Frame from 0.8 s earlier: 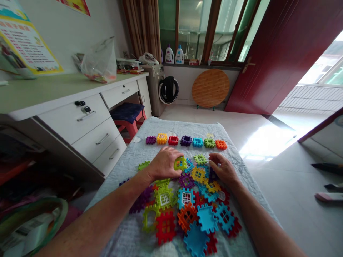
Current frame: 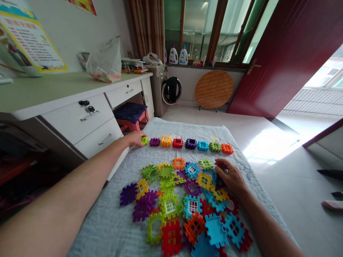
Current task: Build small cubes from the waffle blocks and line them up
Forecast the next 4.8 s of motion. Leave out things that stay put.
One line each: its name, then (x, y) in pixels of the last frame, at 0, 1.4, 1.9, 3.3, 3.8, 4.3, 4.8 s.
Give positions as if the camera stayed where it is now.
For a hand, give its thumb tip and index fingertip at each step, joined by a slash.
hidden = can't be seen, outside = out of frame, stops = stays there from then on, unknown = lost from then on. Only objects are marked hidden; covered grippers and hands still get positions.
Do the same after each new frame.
green window waffle block: (206, 164) (206, 164) (206, 164) (213, 165) (213, 167) (213, 166) (209, 168)
left hand: (142, 145)/(147, 137) (165, 171)/(172, 159) (175, 186)/(180, 172) (154, 167)/(157, 162) (150, 169)/(155, 164) (166, 172)/(170, 169) (150, 172)/(153, 164)
right hand: (217, 168)/(215, 162) (217, 168)/(215, 162) (217, 168)/(215, 164) (214, 171)/(213, 158) (213, 171)/(212, 160) (213, 171)/(212, 159) (203, 170)/(199, 160)

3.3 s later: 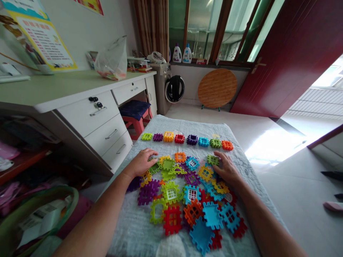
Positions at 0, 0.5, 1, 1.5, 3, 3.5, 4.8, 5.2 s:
green window waffle block: (213, 160) (213, 161) (212, 160) (208, 162) (213, 160) (213, 160) (215, 141) (215, 141)
left hand: (157, 159)/(159, 156) (154, 161)/(158, 156) (168, 164)/(172, 161) (153, 163)/(156, 157) (155, 158)/(160, 155) (154, 157)/(160, 154) (153, 157)/(156, 153) (156, 160)/(158, 155)
right hand: (214, 165)/(213, 153) (212, 165)/(212, 155) (212, 165)/(212, 155) (203, 164)/(199, 154) (212, 166)/(210, 155) (212, 165)/(212, 157) (213, 151)/(212, 137) (207, 165)/(204, 159)

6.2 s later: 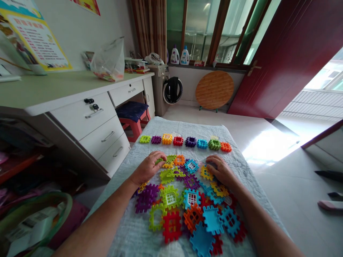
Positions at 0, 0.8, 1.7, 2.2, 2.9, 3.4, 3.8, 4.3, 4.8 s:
solid green waffle block: (160, 162) (155, 163) (155, 161) (159, 160) (173, 169) (175, 169) (179, 171) (182, 170) (208, 147)
solid green waffle block: (168, 164) (168, 164) (168, 164) (168, 164) (175, 173) (175, 172) (178, 174) (180, 173) (208, 149)
left hand: (165, 162)/(167, 162) (153, 170)/(158, 157) (157, 167)/(158, 154) (163, 167)/(161, 158) (175, 177)/(171, 167) (177, 178)/(174, 165) (185, 182)/(184, 163) (183, 178)/(185, 162) (172, 167)/(174, 153)
right hand: (208, 165)/(206, 163) (208, 166)/(205, 163) (208, 165)/(205, 163) (211, 162)/(207, 161) (210, 163)/(206, 162) (201, 168)/(198, 159) (181, 181)/(177, 162) (182, 180)/(180, 162) (207, 155)/(207, 144)

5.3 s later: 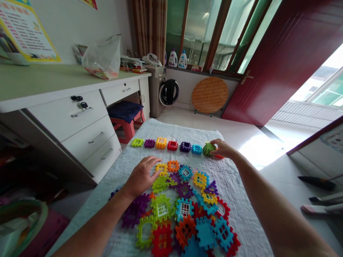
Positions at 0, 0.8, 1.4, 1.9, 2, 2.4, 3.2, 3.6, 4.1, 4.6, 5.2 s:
yellow window waffle block: (200, 180) (200, 180) (200, 180) (202, 172) (201, 172) (199, 173) (188, 170) (187, 170) (186, 169) (173, 164) (160, 169)
blue waffle block with white window: (205, 177) (205, 177) (202, 177) (200, 176) (200, 176) (199, 177) (197, 178) stops
left hand: (158, 170)/(163, 161) (159, 170)/(163, 162) (153, 169)/(156, 163) (147, 168)/(150, 163) (147, 168)/(150, 164) (137, 178)/(137, 176) (156, 172)/(160, 166) (152, 173)/(157, 167) (150, 171)/(155, 165) (149, 163)/(151, 161) (148, 163)/(150, 160)
right hand: (211, 153)/(210, 145) (209, 153)/(207, 142) (200, 186)/(198, 176) (206, 171)/(200, 170) (206, 173)/(199, 169) (203, 175)/(197, 171) (194, 175)/(190, 168) (193, 178)/(184, 163) (186, 177)/(183, 165) (172, 170)/(172, 161) (158, 175)/(160, 167)

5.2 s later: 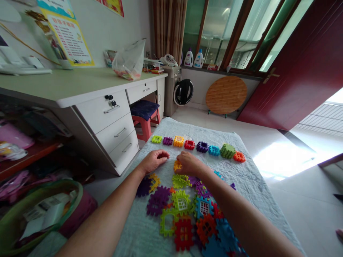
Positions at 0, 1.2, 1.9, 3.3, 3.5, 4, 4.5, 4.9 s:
yellow window waffle block: (178, 166) (178, 139) stops
yellow open-frame waffle block: (178, 168) (178, 141) (179, 140) hidden hidden hidden hidden hidden
orange window waffle block: (191, 165) (191, 165) (191, 165) (191, 165) (191, 165) (191, 164) (213, 174) (227, 173)
left hand: (169, 159)/(170, 157) (167, 158)/(169, 156) (169, 159)/(169, 158) (172, 166)/(173, 162) (176, 174)/(181, 167) (190, 170)/(192, 163) (215, 170)/(214, 159) (213, 172)/(211, 161)
right hand: (177, 172)/(179, 165) (178, 142)/(178, 136) (215, 153)/(213, 146) (231, 179)/(226, 176) (230, 179)/(225, 176) (230, 180)/(225, 177) (219, 182)/(222, 161) (225, 178)/(224, 165)

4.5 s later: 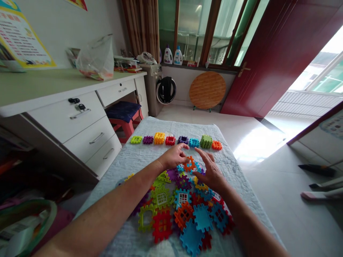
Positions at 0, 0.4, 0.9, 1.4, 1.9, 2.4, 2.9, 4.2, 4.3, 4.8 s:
orange window waffle block: (189, 164) (203, 161) (205, 162) (209, 160) (219, 144) (216, 143) stops
blue waffle block with white window: (181, 168) (181, 168) (181, 168) (181, 168) (181, 168) (181, 168) (181, 168) (187, 159) (189, 158) (187, 161)
left hand: (190, 161)/(190, 150) (187, 163)/(187, 152) outside/(193, 217) (170, 213)/(184, 202) (201, 241)/(210, 230) (199, 232)/(208, 210) (202, 224)/(210, 218) (150, 161)/(152, 157) stops
right hand: (195, 170)/(195, 151) (201, 167)/(200, 155) (203, 166)/(204, 157) (207, 164)/(208, 155) (221, 146)/(219, 139) (220, 147)/(219, 139) (202, 170)/(201, 166) (186, 161)/(185, 156) (190, 157)/(189, 154) (189, 155)/(188, 157)

